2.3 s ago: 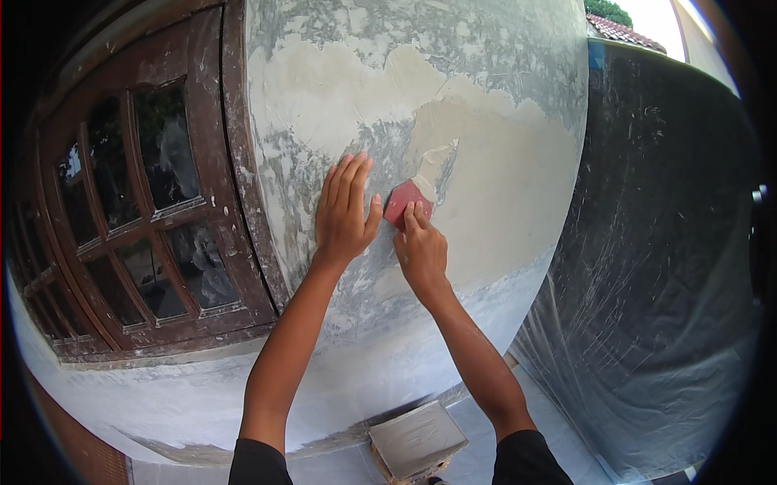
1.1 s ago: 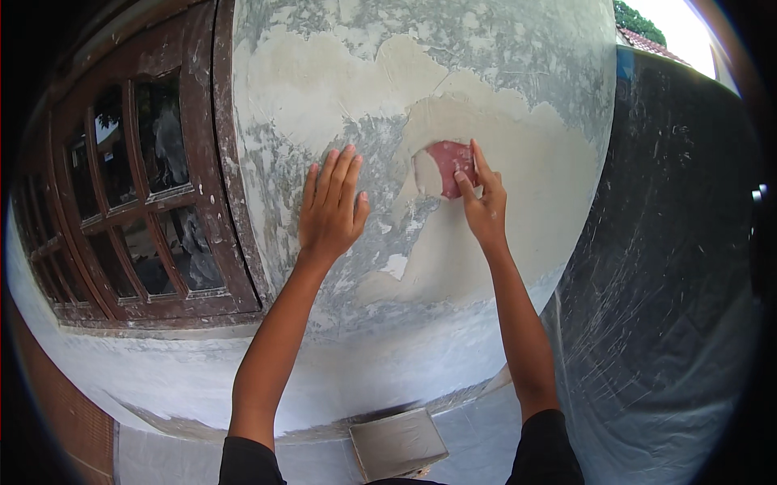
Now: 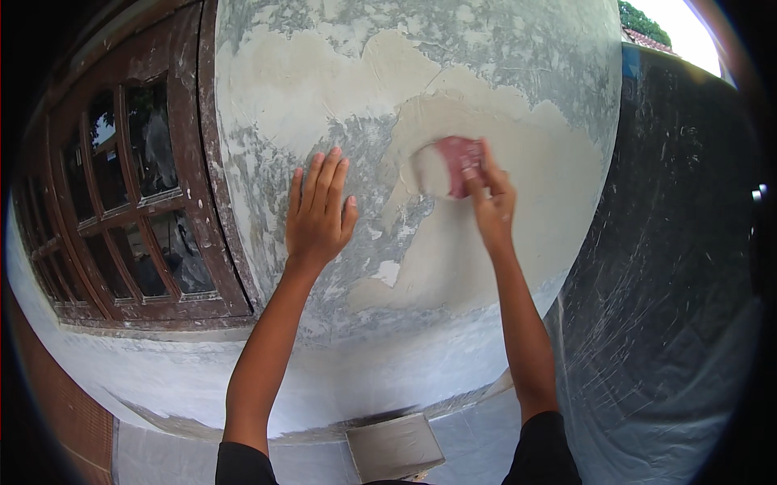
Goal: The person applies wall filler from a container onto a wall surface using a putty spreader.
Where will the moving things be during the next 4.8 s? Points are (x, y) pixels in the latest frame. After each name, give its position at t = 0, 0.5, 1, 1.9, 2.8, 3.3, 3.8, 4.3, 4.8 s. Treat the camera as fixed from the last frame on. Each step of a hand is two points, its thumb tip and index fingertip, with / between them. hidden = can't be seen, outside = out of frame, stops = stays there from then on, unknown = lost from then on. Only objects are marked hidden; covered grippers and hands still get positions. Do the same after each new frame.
red plastic putty spreader: (449, 167) (441, 174) (426, 186) (436, 198) (411, 206) (471, 175) (536, 171) (540, 181) (423, 174)
right hand: (466, 174)/(483, 143) (458, 182)/(473, 153) (443, 192)/(457, 159) (453, 204)/(467, 177) (425, 211)/(432, 180) (486, 178)/(502, 155) (549, 176)/(562, 171) (550, 186)/(562, 179) (438, 178)/(442, 146)

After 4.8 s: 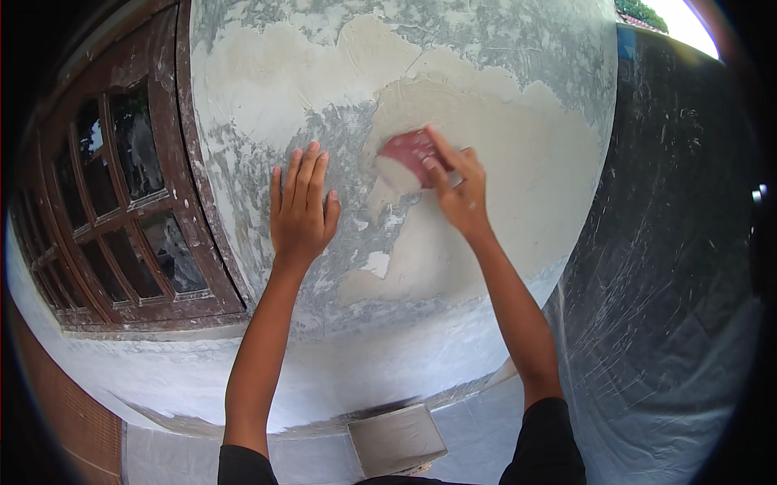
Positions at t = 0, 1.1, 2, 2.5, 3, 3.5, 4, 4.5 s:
red plastic putty spreader: (410, 161) (471, 136) (419, 165) (500, 152) (532, 155) (437, 173) (533, 169) (538, 161)
right hand: (426, 165)/(429, 131) (489, 138)/(500, 113) (436, 169)/(439, 137) (513, 154)/(523, 141) (545, 156)/(555, 149) (461, 175)/(472, 148) (545, 175)/(557, 165) (551, 166)/(562, 155)

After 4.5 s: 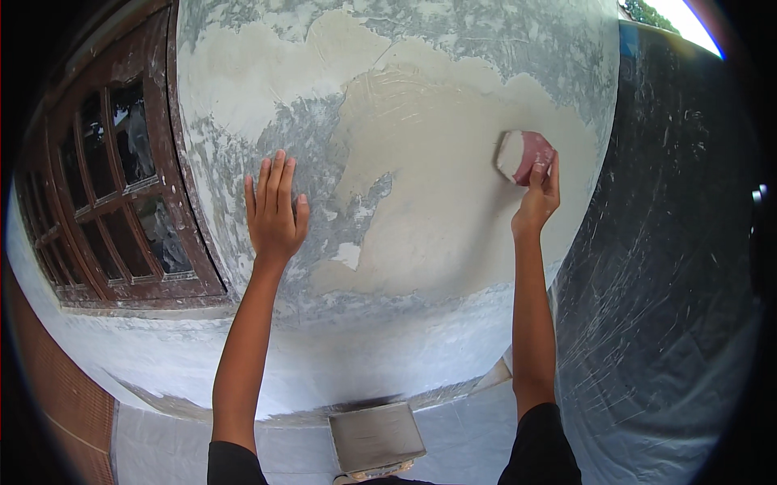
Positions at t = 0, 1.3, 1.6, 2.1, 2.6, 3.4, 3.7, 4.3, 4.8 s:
red plastic putty spreader: (524, 158) (389, 131) (492, 112) (454, 122) (456, 134) (484, 155) (405, 172) (456, 169) (432, 178)
right hand: (537, 163)/(551, 153) (420, 134)/(426, 103) (510, 111)/(522, 98) (471, 125)/(485, 103) (467, 138)/(477, 119) (507, 162)/(519, 149) (423, 175)/(430, 150) (475, 172)/(486, 154) (450, 180)/(461, 160)

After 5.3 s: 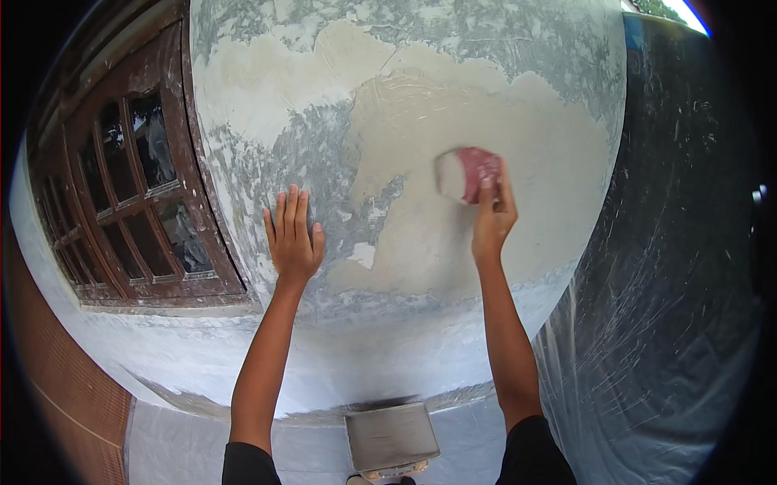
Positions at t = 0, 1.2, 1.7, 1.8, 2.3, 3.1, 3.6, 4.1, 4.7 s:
red plastic putty spreader: (469, 175) (506, 221) (404, 345) (394, 373) (383, 452) (362, 433) (362, 435) (365, 443) (378, 441)
left hand: (312, 225)/(302, 194) (311, 255)/(302, 221) (306, 348)/(304, 323) (306, 367)/(305, 345) (330, 439)/(327, 428) (353, 462)/(349, 454) (350, 459)/(347, 450) (347, 461)/(344, 452) (345, 449)/(342, 438)
right hand: (485, 180)/(497, 162) (517, 230)/(526, 223) (415, 347)/(420, 339) (405, 372)/(408, 367) (390, 451)/(394, 447) (367, 434)/(370, 430) (367, 436)/(370, 432) (371, 444)/(372, 439) (385, 442)/(384, 438)

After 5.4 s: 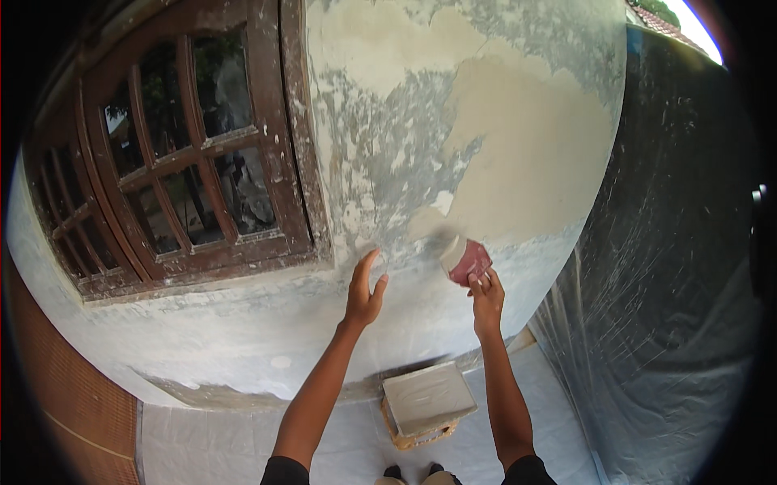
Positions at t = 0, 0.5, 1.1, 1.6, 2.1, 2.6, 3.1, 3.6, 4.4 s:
red plastic putty spreader: (465, 261) (457, 164) (433, 180) (435, 184) (440, 204) (451, 194) (449, 174) (450, 170) (483, 154)
left hand: (383, 277)/(376, 251) (407, 173)/(399, 138) (393, 165)/(395, 136) (397, 164)/(400, 138) (398, 170)/(404, 140) stops
right hand: (471, 275)/(475, 267) (468, 192)/(473, 172) (435, 204)/(436, 185) (442, 206)/(439, 188) (445, 225)/(442, 208) (469, 212)/(464, 196) (463, 181)/(470, 153) (466, 174)/(474, 147) (487, 163)/(501, 144)

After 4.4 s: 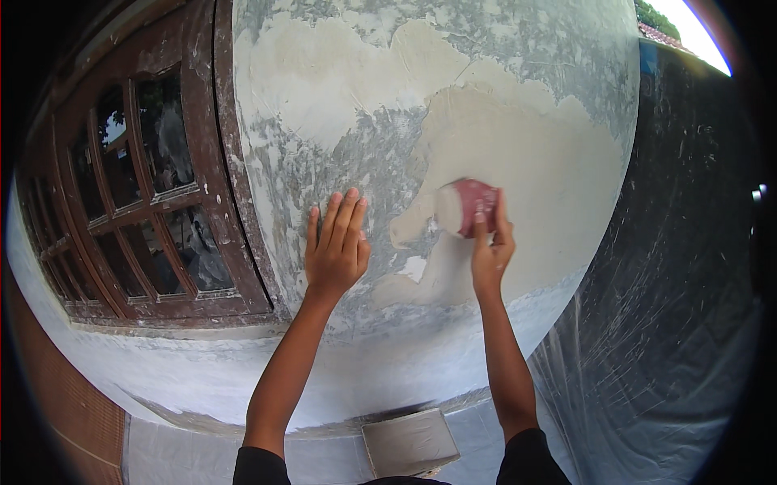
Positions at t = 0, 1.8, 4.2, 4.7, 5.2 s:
red plastic putty spreader: (467, 207) (426, 235) (442, 226) (452, 222) (475, 213)
right hand: (471, 219)/(490, 194) (447, 242)/(464, 216) (444, 240)/(461, 214) (469, 226)/(487, 203) (480, 221)/(498, 201)

